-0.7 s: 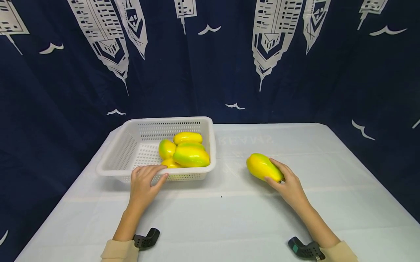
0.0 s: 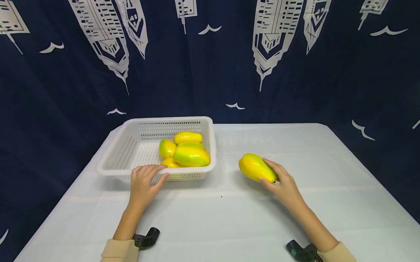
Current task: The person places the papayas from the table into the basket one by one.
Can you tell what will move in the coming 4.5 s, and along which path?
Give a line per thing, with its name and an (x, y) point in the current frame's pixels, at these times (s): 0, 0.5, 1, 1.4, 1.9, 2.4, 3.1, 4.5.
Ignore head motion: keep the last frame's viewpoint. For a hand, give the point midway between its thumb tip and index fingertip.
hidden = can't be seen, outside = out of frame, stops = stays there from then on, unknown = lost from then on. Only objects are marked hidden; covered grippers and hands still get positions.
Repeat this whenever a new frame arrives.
yellow-green papaya: (257, 168) (251, 169) (244, 169) (240, 167) (234, 165) (227, 164) (217, 161) (199, 154)
right hand: (266, 169) (260, 170) (253, 169) (249, 169) (243, 167) (235, 165) (225, 161) (207, 153)

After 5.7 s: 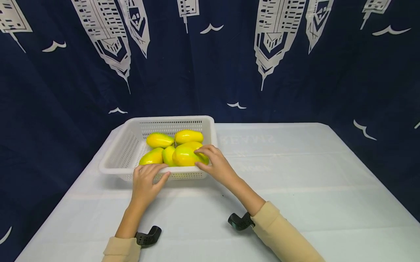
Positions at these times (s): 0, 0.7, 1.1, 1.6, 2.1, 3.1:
right hand: (199, 157) (207, 158) (219, 154) (234, 150) (261, 147) (297, 144)

